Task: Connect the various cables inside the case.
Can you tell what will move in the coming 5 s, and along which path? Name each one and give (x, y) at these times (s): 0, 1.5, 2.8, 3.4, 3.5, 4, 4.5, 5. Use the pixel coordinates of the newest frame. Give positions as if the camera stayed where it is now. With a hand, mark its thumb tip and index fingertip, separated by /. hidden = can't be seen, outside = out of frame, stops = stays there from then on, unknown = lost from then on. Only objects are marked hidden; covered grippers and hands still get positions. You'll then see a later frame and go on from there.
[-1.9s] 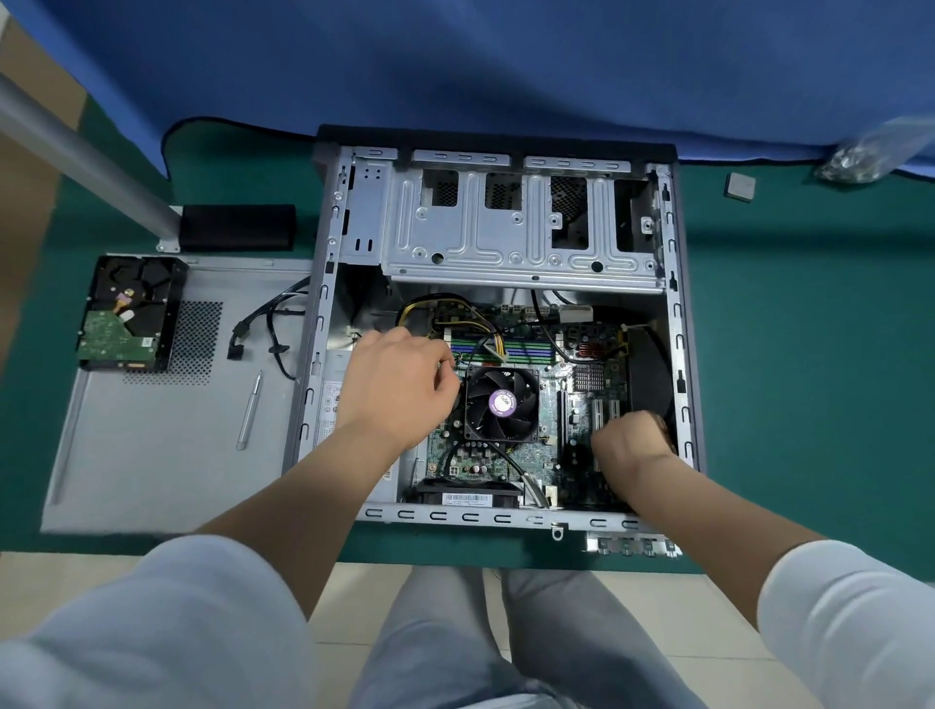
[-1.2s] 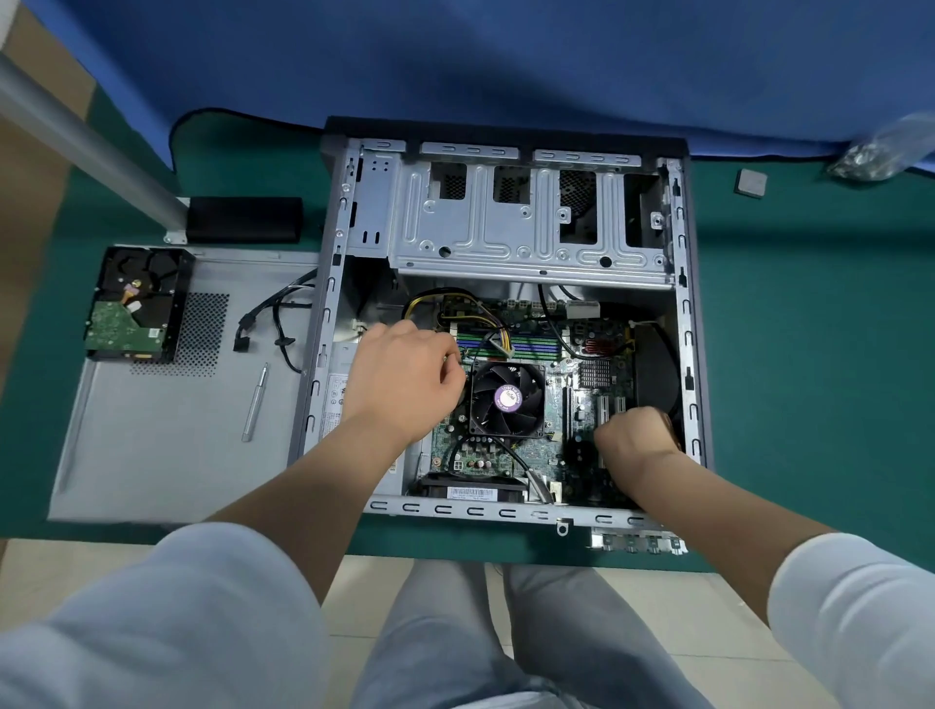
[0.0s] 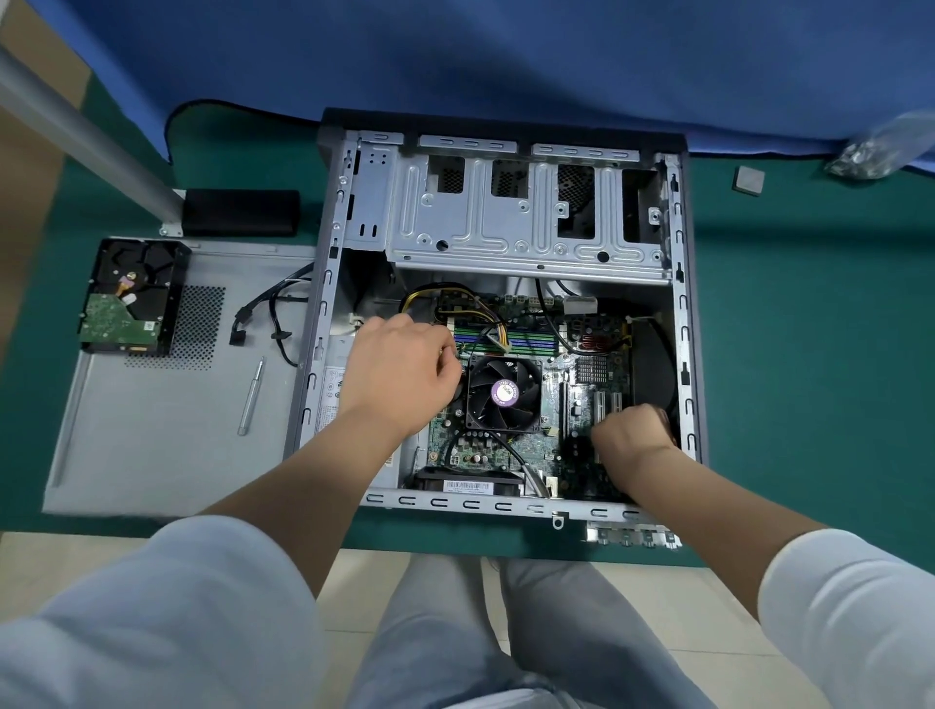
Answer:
black cable with orange connector: (671, 355) (672, 359) (671, 362) (612, 343) (648, 331) (665, 375) stops
left hand: (444, 346)/(445, 360) (445, 345)/(446, 357) (442, 343)/(443, 356) (446, 343)/(446, 357) (449, 343)/(448, 354) (609, 370)/(615, 331) (669, 367)/(673, 377) (484, 339)/(534, 320)
right hand: (630, 437)/(625, 443) (624, 438)/(619, 435) (624, 436)/(619, 434) (579, 349)/(585, 352) (639, 335)/(642, 336) (653, 382)/(658, 380) (652, 381)/(665, 379) (664, 385)/(670, 382)

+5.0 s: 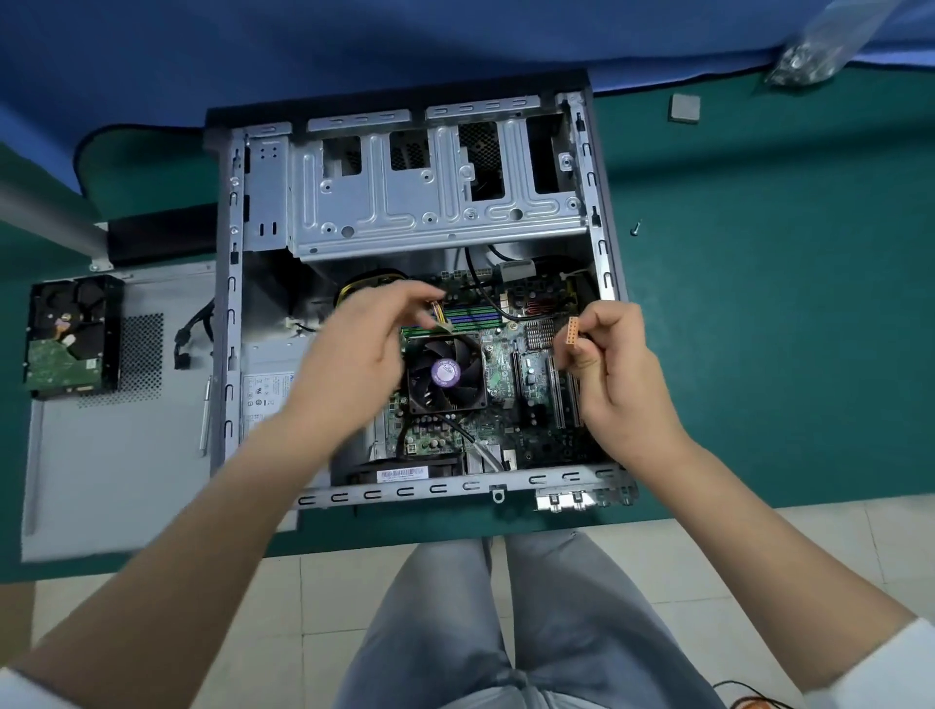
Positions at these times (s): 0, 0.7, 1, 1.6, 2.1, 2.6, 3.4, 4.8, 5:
black cable with orange connector: (576, 330) (585, 332) (609, 315) (610, 314) (608, 315) (612, 314) stops
left hand: (396, 321)/(443, 293) (338, 322)/(354, 335) stops
right hand: (575, 337)/(572, 334) (515, 396)/(502, 393) (560, 407)/(553, 393) (569, 405)/(576, 409) (569, 397)/(572, 407) (566, 399)/(575, 402) (567, 400)/(574, 401) (574, 395)/(577, 392) (571, 395)/(576, 392)

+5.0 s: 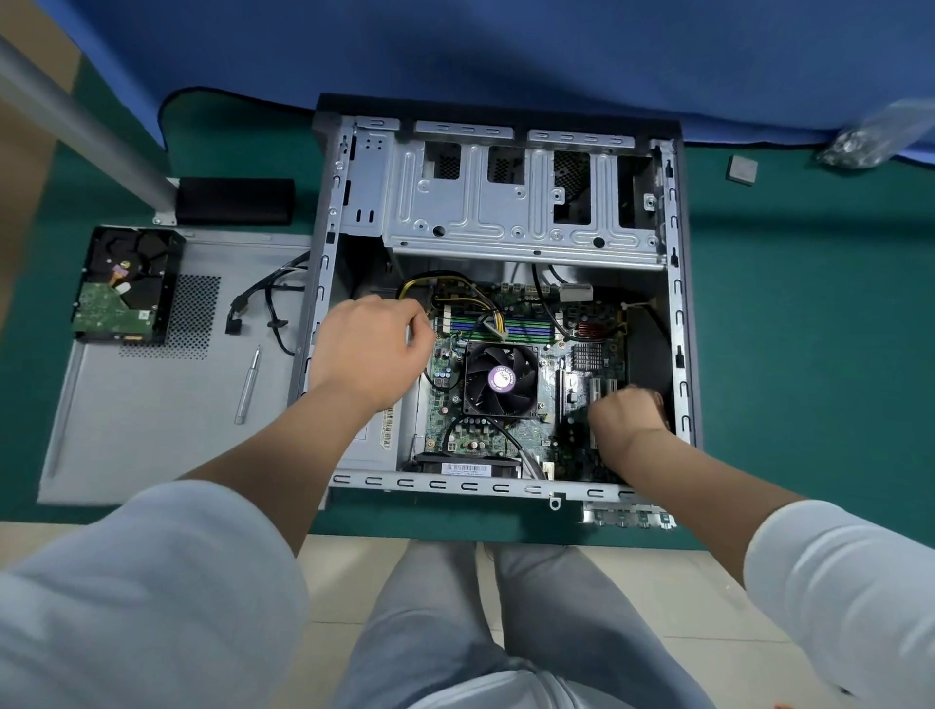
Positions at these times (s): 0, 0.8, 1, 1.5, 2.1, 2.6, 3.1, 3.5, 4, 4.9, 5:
right hand: (613, 419)/(615, 416) (616, 415)/(619, 423) (611, 414)/(617, 423) (615, 419)/(619, 422) (619, 417)/(620, 423) (623, 418)/(622, 425) (621, 422)/(627, 429) (630, 406)/(621, 409) (622, 407)/(607, 398) (621, 418)/(612, 408) (620, 418)/(612, 410)

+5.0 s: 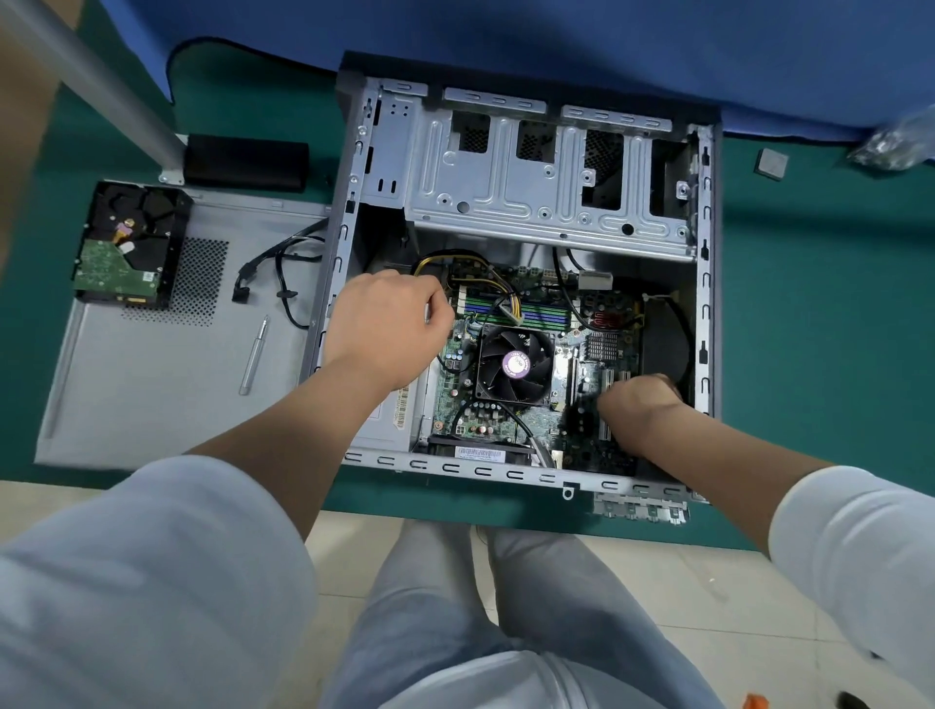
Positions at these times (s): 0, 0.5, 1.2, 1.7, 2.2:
open desktop computer case: (520, 276) (520, 276) (520, 276) (520, 276) (517, 297)
black cable with orange connector: (690, 336) (689, 338) (641, 391) (613, 387) (622, 351)
left hand: (435, 289)/(434, 306) (434, 290)/(435, 307) (438, 291)/(434, 315) (614, 419)/(606, 364) (593, 398)/(588, 408)
right hand: (632, 411)/(624, 402) (634, 411)/(625, 403) (604, 411)/(594, 403) (597, 401)/(613, 389) (686, 325)/(712, 268)

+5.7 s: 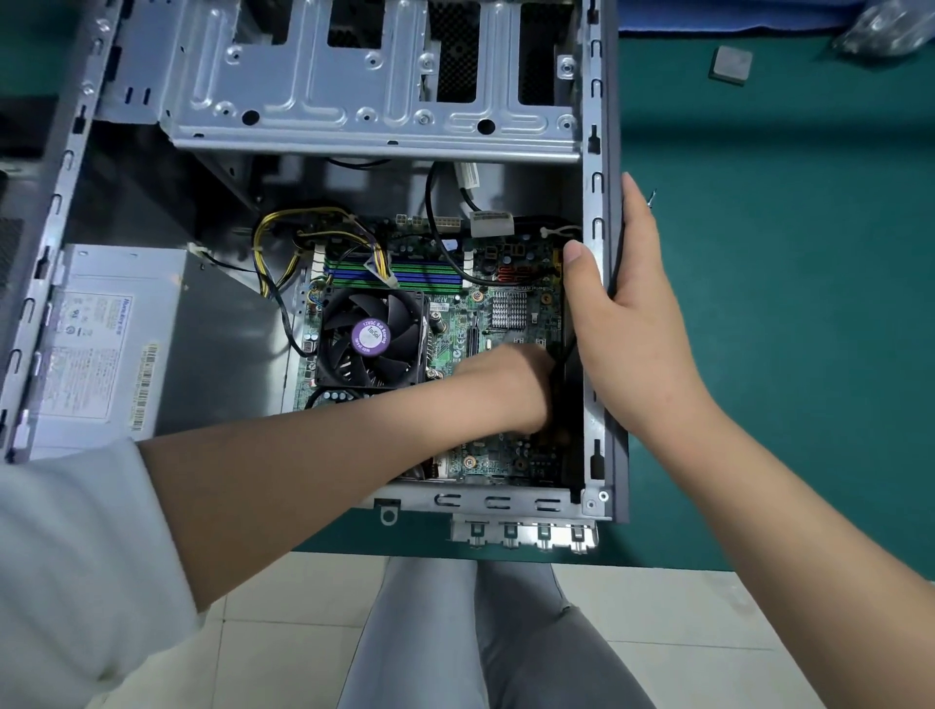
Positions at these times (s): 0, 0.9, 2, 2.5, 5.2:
black cable with orange connector: (570, 348) (567, 353) (569, 355) (571, 374) (570, 372)
left hand: (519, 397)/(529, 397) (535, 406)/(538, 392) stops

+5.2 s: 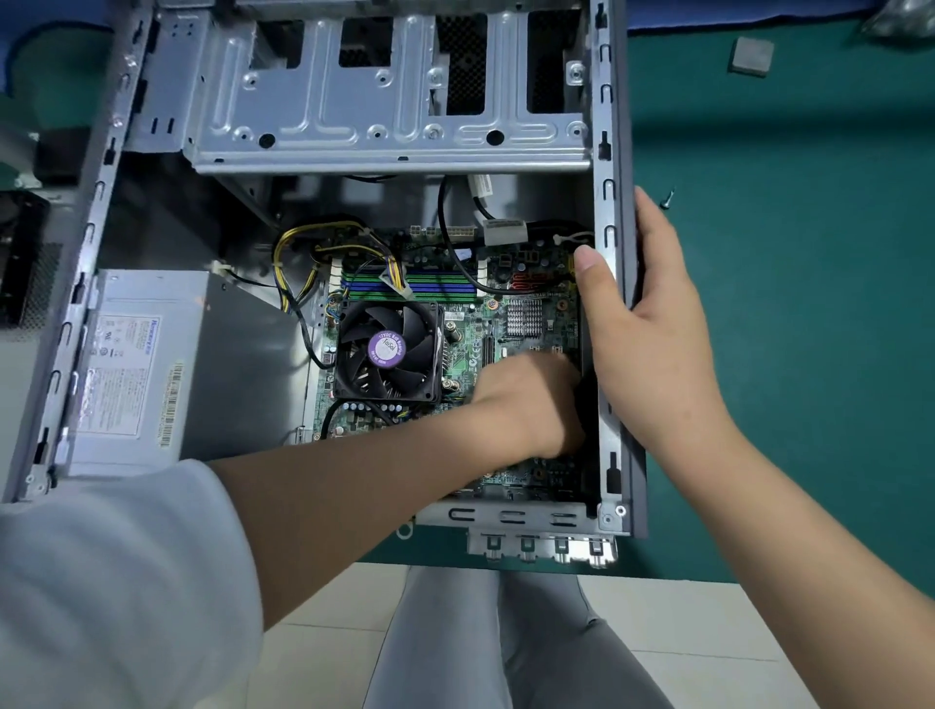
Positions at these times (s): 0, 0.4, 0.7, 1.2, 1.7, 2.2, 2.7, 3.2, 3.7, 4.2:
black cable with orange connector: (587, 380) (586, 378) (587, 375) (589, 376) (585, 337) (580, 282) stops
yellow and black power cable: (329, 228) (329, 228) (329, 228) (329, 228) (329, 228) (329, 228) (329, 228) (329, 228) (378, 245) (332, 228)
black cable with white tag: (451, 254) (451, 254) (451, 254) (451, 254) (451, 254) (451, 254) (430, 260) (438, 259) (483, 263) (503, 229)
left hand: (557, 411)/(550, 405) (549, 401)/(547, 406) (566, 404)/(554, 407) (559, 410)/(552, 408) (504, 380)/(488, 384) (249, 237)/(248, 289) (246, 240)/(253, 287) (284, 254)/(307, 260) (339, 241)/(357, 225) (375, 235)/(368, 225)
right hand: (583, 249)/(621, 184) (583, 249)/(622, 183) (582, 247)/(621, 180) (583, 248)/(621, 182) (555, 309)/(540, 250) (373, 283)/(364, 261) (372, 254)/(414, 271) (427, 227)/(414, 262) (468, 334)/(406, 288) (445, 284)/(467, 242)

